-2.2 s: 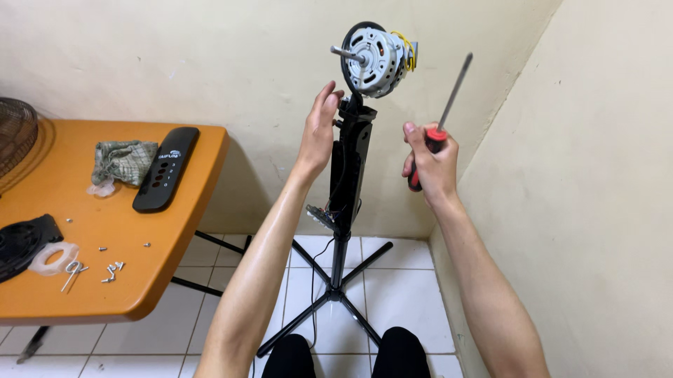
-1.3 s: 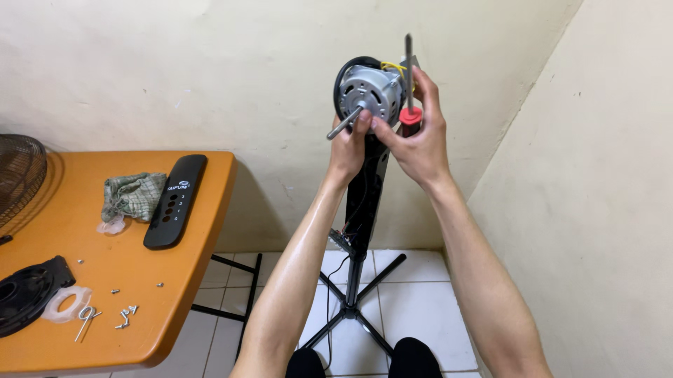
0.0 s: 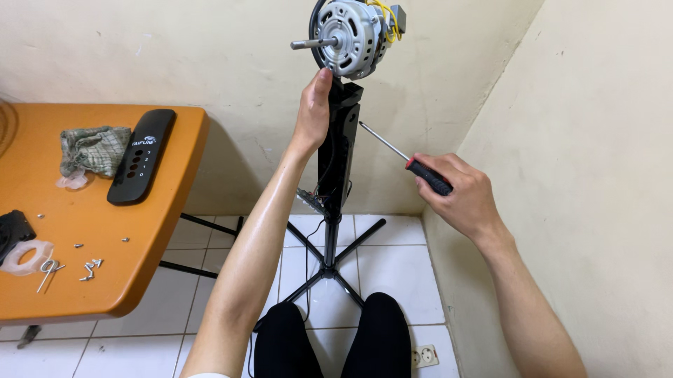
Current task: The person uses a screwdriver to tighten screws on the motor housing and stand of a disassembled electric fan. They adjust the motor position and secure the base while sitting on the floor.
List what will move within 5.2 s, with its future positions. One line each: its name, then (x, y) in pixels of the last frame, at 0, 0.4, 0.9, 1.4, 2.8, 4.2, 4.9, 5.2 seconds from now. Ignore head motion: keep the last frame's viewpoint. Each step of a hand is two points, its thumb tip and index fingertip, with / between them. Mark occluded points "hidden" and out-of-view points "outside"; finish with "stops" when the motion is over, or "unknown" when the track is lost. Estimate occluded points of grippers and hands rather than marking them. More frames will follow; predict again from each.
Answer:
silver fan motor: (352, 38) (368, 40) (362, 45) (349, 48) (357, 46) (325, 73) (360, 49) (353, 39)
left hand: (325, 68)/(345, 74) (338, 67)/(351, 74) (346, 68)/(355, 82) (326, 80)/(344, 63) (327, 94)/(347, 105) (321, 125)/(340, 112) (333, 97)/(347, 103) (327, 95)/(339, 96)

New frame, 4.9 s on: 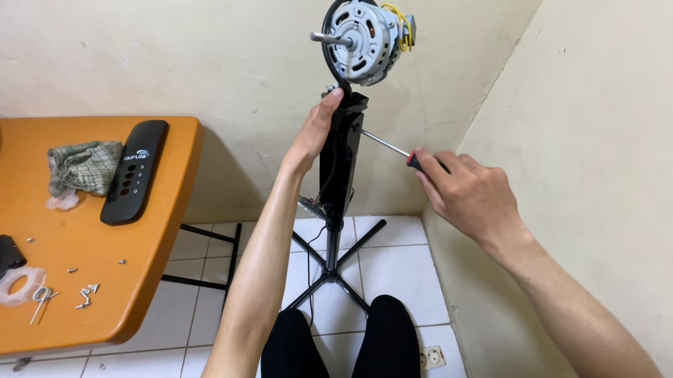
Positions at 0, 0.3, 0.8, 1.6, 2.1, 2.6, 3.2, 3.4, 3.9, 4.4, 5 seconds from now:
red and black screwdriver: (413, 158) (411, 156) (404, 160) (408, 154) (446, 146) (392, 126) (393, 123) (393, 120) (386, 124) (390, 120) (390, 116)
silver fan motor: (364, 42) (357, 31) (357, 31) (357, 31) (357, 31) (356, 20) (358, 27) (362, 20) (361, 19) (362, 29) (362, 31)
black fan stand: (340, 165) (338, 161) (334, 163) (334, 166) (333, 166) (331, 156) (339, 159) (344, 154) (343, 155) (348, 161) (348, 154)
left hand: (335, 92)/(349, 99) (328, 91)/(340, 90) (324, 86)/(352, 101) (324, 87)/(353, 102) (339, 74)/(346, 65) (363, 67)/(364, 63) (377, 78)/(358, 58) (359, 78)/(349, 65) (348, 82)/(359, 74) (346, 122)/(340, 86) (338, 116)/(341, 92)
right hand: (423, 176)/(422, 156) (416, 173)/(417, 151) (406, 174)/(405, 159) (410, 169)/(408, 146) (441, 157)/(440, 151) (354, 135)/(375, 117) (368, 131)/(370, 108) (368, 124)/(368, 103) (364, 122)/(363, 104) (366, 120)/(364, 101) (368, 115)/(365, 97)

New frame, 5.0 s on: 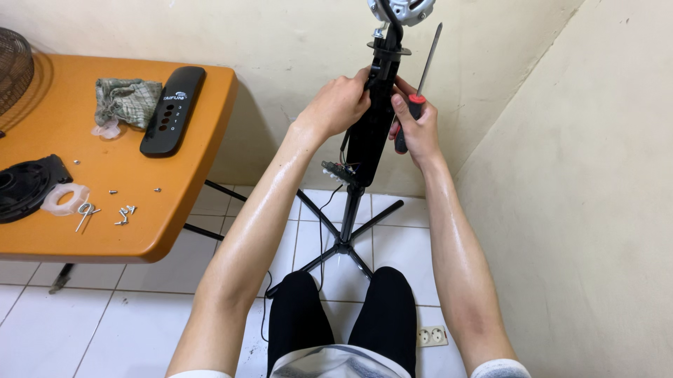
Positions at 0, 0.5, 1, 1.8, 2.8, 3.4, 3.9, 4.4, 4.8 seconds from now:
red and black screwdriver: (416, 100) (417, 112) (492, 29) (451, 30) (417, 125) (410, 124) (406, 132) (394, 177) (385, 182)
silver fan motor: (402, 6) outside (410, 7) (400, 9) (391, 15) (428, 1) (403, 16) stops
black fan stand: (370, 131) (369, 133) (365, 144) (365, 144) (381, 143) (375, 137) (369, 159) (356, 148) (356, 148)
left hand: (364, 94)/(370, 70) (368, 99)/(371, 68) outside (406, 11)/outside (409, 28)/outside (453, 2)/outside (366, 167)/(348, 128) (335, 173)/(314, 160) (339, 181)/(331, 170)
right hand: (395, 95)/(394, 79) (392, 107)/(402, 94) (463, 14)/(465, 15) (418, 18)/(440, 3) (382, 125)/(402, 96) (376, 126)/(397, 94) (379, 137)/(397, 103) (372, 175)/(380, 161) (366, 173)/(373, 163)

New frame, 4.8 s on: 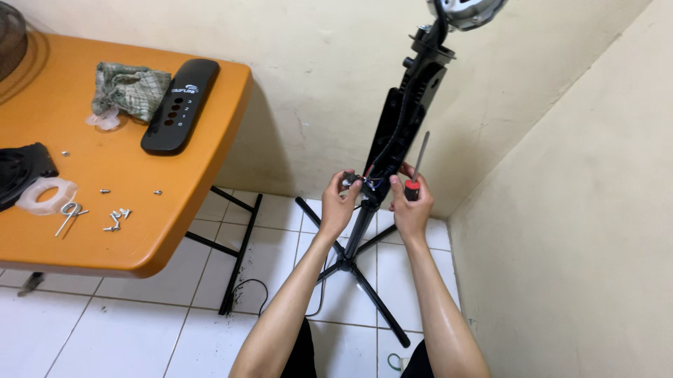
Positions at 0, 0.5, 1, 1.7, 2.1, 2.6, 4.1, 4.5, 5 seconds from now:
red and black screwdriver: (412, 186) (354, 189) (258, 143) (285, 171) (335, 205) (345, 226) (322, 202) (279, 191) (207, 94)
black control panel cover: (181, 106) (181, 106) (181, 106) (181, 106) (171, 101) (196, 111) (201, 80) stops
left hand: (360, 179)/(351, 166) (296, 165)/(265, 131) (201, 138)/(161, 108) (208, 149)/(174, 115) (208, 140)/(174, 118) (215, 153)/(207, 115) (174, 129)/(137, 99) (129, 197)/(93, 146) (36, 92)/(9, 27)
right hand: (394, 174)/(401, 164) (332, 181)/(344, 161) (237, 146)/(255, 112) (260, 172)/(277, 142) (310, 206)/(325, 175) (325, 223)/(334, 200) (299, 204)/(299, 188) (249, 177)/(257, 173) (164, 75)/(197, 102)

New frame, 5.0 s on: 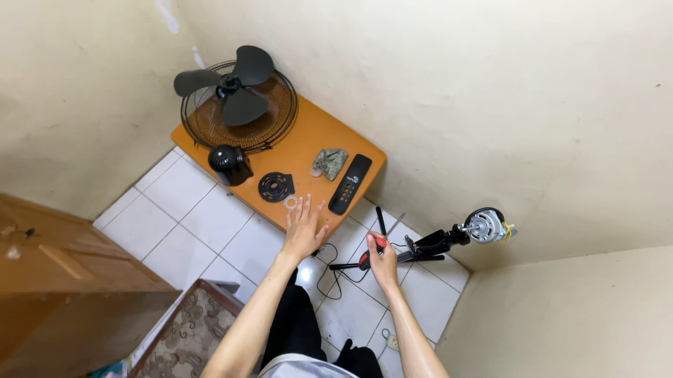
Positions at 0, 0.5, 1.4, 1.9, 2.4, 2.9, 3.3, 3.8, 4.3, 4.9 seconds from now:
red and black screwdriver: (380, 243) (387, 222) (403, 240) (402, 240) (389, 266) (409, 289) (435, 287) (435, 282) (444, 283) (443, 280)
black control panel cover: (350, 184) (350, 184) (350, 184) (350, 184) (350, 184) (359, 211) (391, 242) (386, 281) (406, 263) (415, 255)
wired push-button switch: (410, 245) (410, 245) (410, 245) (410, 245) (410, 245) (410, 245) (410, 245) (424, 268) (422, 271) (423, 262)
left hand: (326, 228)/(321, 202) (327, 220)/(322, 190) (336, 224)/(335, 192) (337, 236)/(341, 215) (356, 258)/(353, 243) (357, 234)/(344, 210) (374, 267)/(370, 237) (376, 296)/(387, 277) (402, 276)/(402, 258) (420, 263)/(411, 251)
right hand: (371, 239)/(371, 236) (375, 215)/(381, 211) (391, 229)/(396, 230) (389, 232)/(395, 235) (380, 260)/(379, 261) (403, 282)/(406, 278) (428, 276)/(437, 273) (431, 274)/(433, 273) (434, 273)/(434, 273) (434, 271)/(435, 268)

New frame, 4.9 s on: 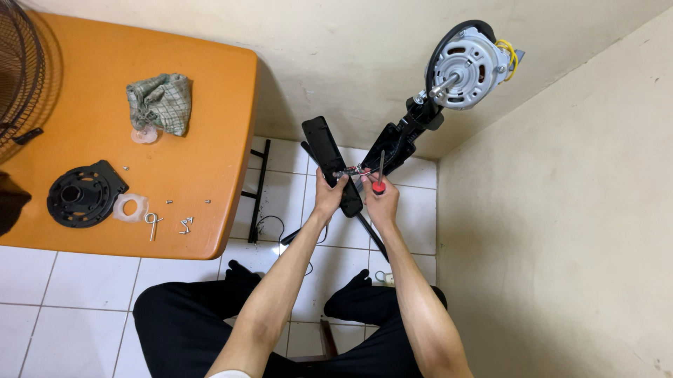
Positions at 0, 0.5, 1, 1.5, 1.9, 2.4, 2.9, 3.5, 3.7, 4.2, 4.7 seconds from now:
red and black screwdriver: (379, 186) (366, 193) stops
wired push-button switch: (349, 172) (364, 159) (362, 154) (350, 161) (346, 162) (347, 162) (354, 164) stops
left hand: (347, 175)/(333, 163) (343, 174)/(334, 160) (329, 173)/(328, 156) (330, 179)/(319, 160) (329, 176)/(333, 160) (334, 177)/(337, 161) (347, 173)/(338, 155) stops
right hand: (364, 178)/(365, 174) (357, 186)/(363, 175) (356, 189)/(362, 181) (349, 189)/(353, 185) (345, 190)/(352, 186) (345, 194)/(354, 191) (351, 188)/(356, 184) (348, 188)/(354, 179) stops

